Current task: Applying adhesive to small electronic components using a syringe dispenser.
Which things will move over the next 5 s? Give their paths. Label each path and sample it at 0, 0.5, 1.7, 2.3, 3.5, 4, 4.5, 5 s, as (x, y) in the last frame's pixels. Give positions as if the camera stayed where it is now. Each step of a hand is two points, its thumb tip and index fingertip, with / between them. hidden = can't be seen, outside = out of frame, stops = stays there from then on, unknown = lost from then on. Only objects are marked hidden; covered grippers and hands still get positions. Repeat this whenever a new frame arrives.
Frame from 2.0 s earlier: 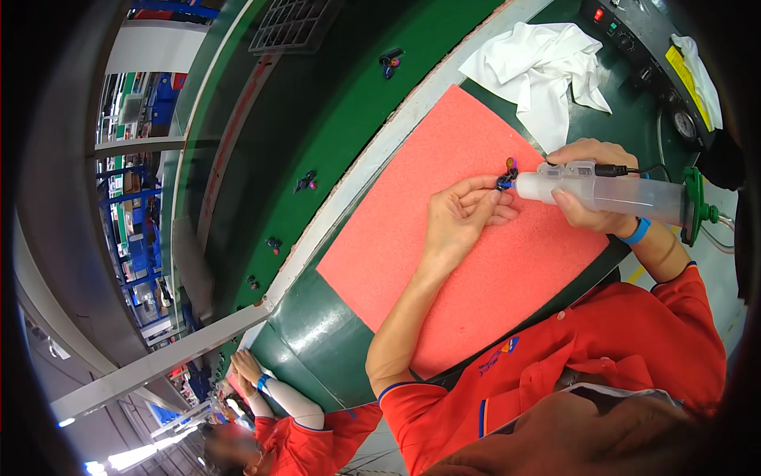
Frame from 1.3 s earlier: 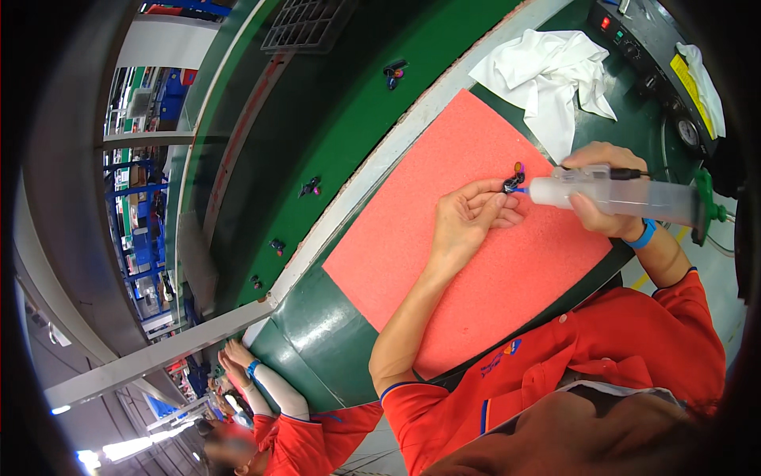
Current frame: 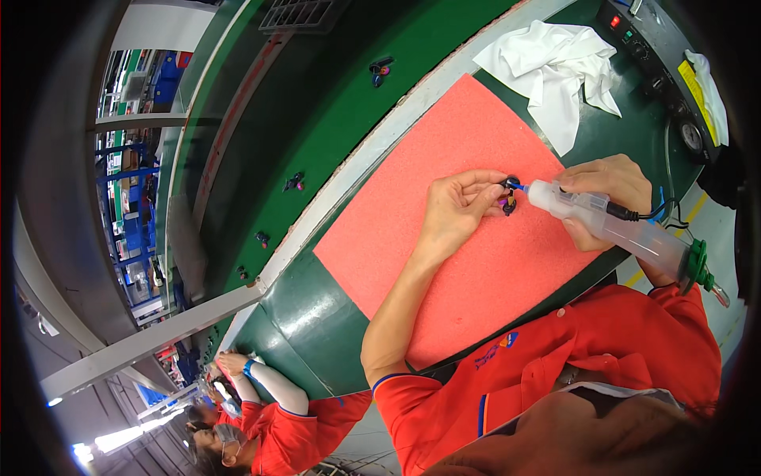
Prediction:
adhesive syringe dispenser with blue tip: (609, 226) (621, 205) (628, 176) (619, 200) (612, 201) (641, 195) (612, 226) (611, 224)
small black earbud component: (509, 194) (474, 178) (319, 140) stops
small black earbud component: (379, 71) (379, 71) (456, 154) (519, 169) (522, 170) (502, 193) stops
left hand: (500, 188)/(506, 176) (463, 166)/(468, 158) (433, 142)/(428, 145) (499, 180)/(500, 173) (500, 182)/(502, 178) (497, 189)/(505, 174) stops
right hand: (568, 213)/(571, 187) (589, 215)/(595, 167) (620, 173)/(612, 118) (577, 202)/(579, 159) (571, 201)/(573, 165) (625, 207)/(632, 145) (573, 218)/(575, 188) (569, 214)/(573, 187)

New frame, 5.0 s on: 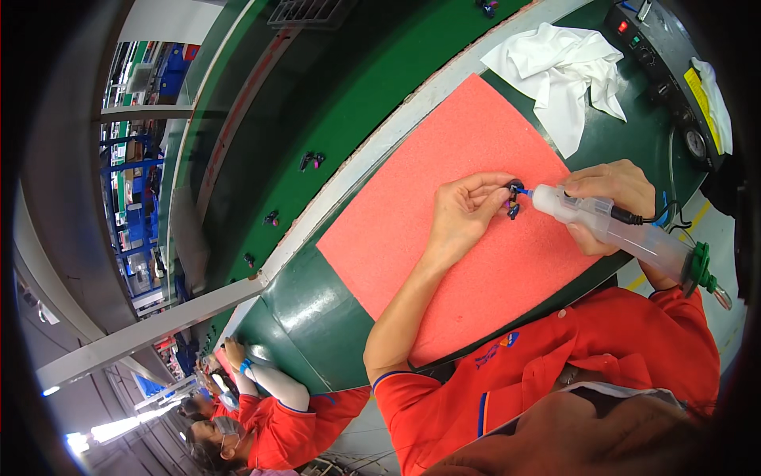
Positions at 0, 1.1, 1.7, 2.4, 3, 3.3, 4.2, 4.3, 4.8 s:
adhesive syringe dispenser with blue tip: (614, 230) (657, 183) (645, 197) (622, 204) (614, 206) (616, 206) (618, 206) (618, 205) (644, 207)
small black earbud component: (514, 196) (319, 155) stops
small black earbud component: (487, 6) hidden (535, 114) (529, 160) (533, 162) (535, 162) (538, 162) (538, 162) (510, 193)
left hand: (507, 192)/(513, 179) (471, 6)/(469, 3) (477, 128)/(474, 130) (502, 175)/(500, 171) (505, 177)/(502, 174) (505, 179)/(502, 173) (504, 178)/(501, 173) (504, 179)/(501, 173) (493, 184)/(501, 170)
right hand: (573, 218)/(577, 191) (628, 177)/(645, 131) (614, 198)/(623, 146) (584, 202)/(589, 162) (574, 199)/(579, 162) (578, 200)/(580, 165) (577, 202)/(581, 166) (578, 200)/(581, 164) (618, 230)/(634, 160)

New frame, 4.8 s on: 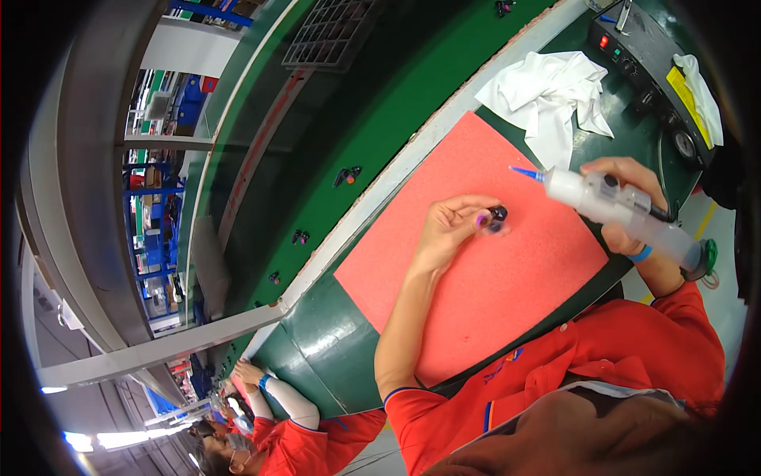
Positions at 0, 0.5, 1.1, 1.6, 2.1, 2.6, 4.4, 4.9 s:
adhesive syringe dispenser with blue tip: (624, 215) (603, 238) (597, 244) (609, 229) (649, 176) (646, 170) (580, 229) (578, 229)
small black earbud component: (495, 218) (501, 207) (505, 211) (478, 177) (409, 122) (349, 182) stops
small black earbud component: (504, 7) (504, 7) (504, 7) (504, 7) (504, 7) hidden (489, 202) (492, 202)
left hand: (489, 211)/(497, 198) (491, 205)/(497, 192) (494, 208)/(498, 195) (469, 176)/(471, 168) (394, 105)/(394, 99) (477, 25)/(479, 22) (487, 215)/(488, 206) (486, 216)/(486, 206)
right hand: (601, 241)/(610, 172) (563, 232)/(567, 202) (558, 235)/(558, 209) (575, 223)/(580, 187) (618, 175)/(626, 119) (623, 165)/(637, 115) (545, 231)/(541, 195) (544, 230)/(541, 197)

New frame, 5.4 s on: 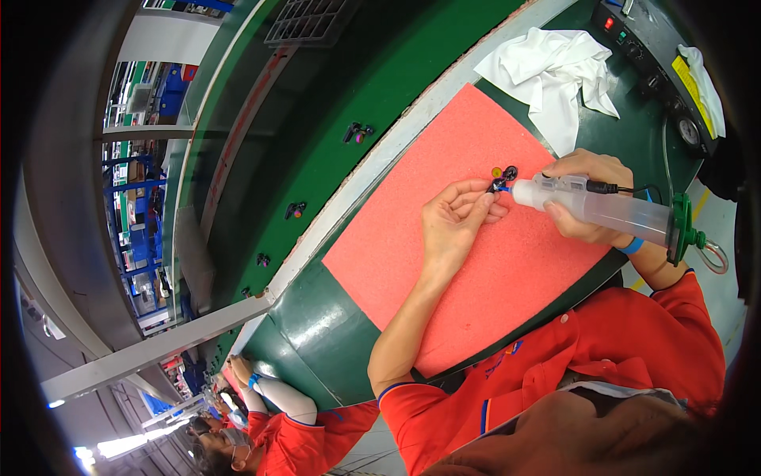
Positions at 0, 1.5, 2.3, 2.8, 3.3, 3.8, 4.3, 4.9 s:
adhesive syringe dispenser with blue tip: (594, 209) (606, 228) (600, 227) (613, 198) (610, 195) (592, 189) (587, 176) (598, 182)
small black earbud component: (502, 180) (495, 204) (493, 210) (425, 130) (403, 93) stops
left hand: (489, 194)/(488, 184) (485, 194)/(488, 180) (488, 194)/(490, 179) (425, 113)/(423, 105) (475, 155)/(474, 148) (502, 184)/(501, 180) (501, 179)/(501, 175) (512, 190)/(507, 189)
right hand: (556, 207)/(555, 172) (560, 216)/(568, 186) (558, 215)/(562, 187) (593, 196)/(605, 145) (571, 184)/(582, 141) (550, 176)/(562, 138) (547, 168)/(560, 131) (555, 164)/(570, 128)

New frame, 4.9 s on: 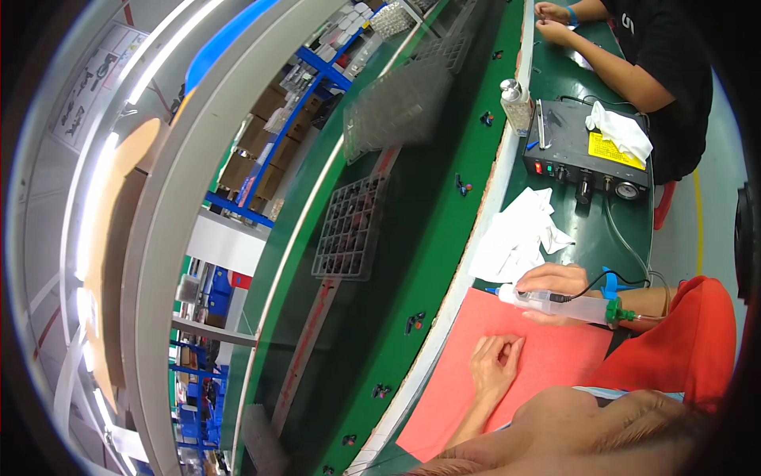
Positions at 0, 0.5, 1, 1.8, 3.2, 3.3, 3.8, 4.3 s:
adhesive syringe dispenser with blue tip: (558, 305) (582, 281) (590, 206) (593, 187) (603, 185) (607, 183) (608, 183) (612, 200)
crumpled white wiping cloth: (521, 236) (521, 236) (522, 242) (521, 232) (505, 240) (508, 237) (531, 244) (541, 246)
left hand: (518, 340)/(515, 341) (512, 337)/(509, 338) (504, 250)/(500, 244) (536, 250)/(529, 245) (532, 226)/(529, 223) (539, 224)/(536, 224) (566, 274)/(565, 261) (530, 246)/(521, 239)
right hand: (528, 313)/(523, 288) (546, 288)/(539, 258) (564, 214)/(557, 188) (569, 188)/(561, 166) (581, 182)/(571, 159) (585, 180)/(575, 156) (587, 180)/(577, 156) (592, 202)/(583, 178)

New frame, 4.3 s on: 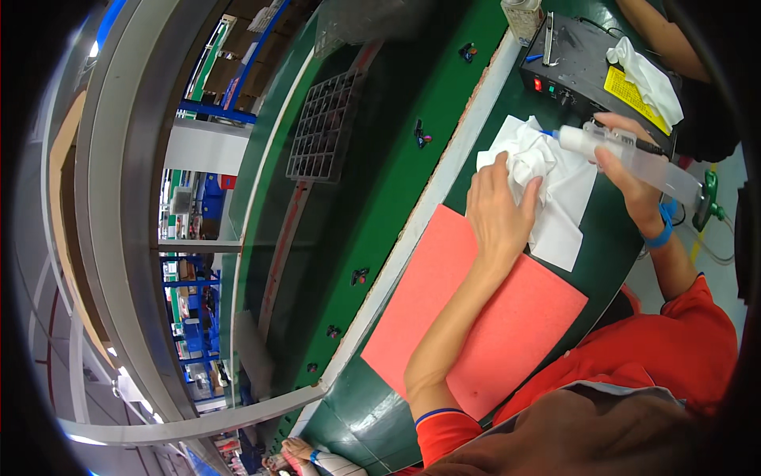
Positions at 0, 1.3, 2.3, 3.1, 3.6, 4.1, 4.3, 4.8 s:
adhesive syringe dispenser with blue tip: (630, 161) (634, 186) (607, 177) (641, 166) (646, 167) (623, 169) (589, 194) (565, 206)
small black earbud component: (422, 134) (422, 134) (422, 134) (422, 134) (422, 134) (422, 134) (422, 134) (377, 209)
crumpled white wiping cloth: (533, 176) (537, 187) (527, 208) (526, 191) (535, 191) (511, 187) stops
left hand: (518, 177)/(508, 166) (510, 161)/(504, 159) (501, 173)/(500, 165) (492, 154)/(489, 150) (502, 179)/(503, 163) (438, 179)/(438, 172) (382, 182)/(379, 180) (389, 190)/(389, 190)
right hand: (605, 153)/(599, 119) (609, 171)/(607, 142) (598, 162)/(578, 133) (628, 155)/(611, 116) (641, 157)/(623, 111) (626, 163)/(614, 119) (577, 193)/(567, 146) (539, 211)/(532, 172)

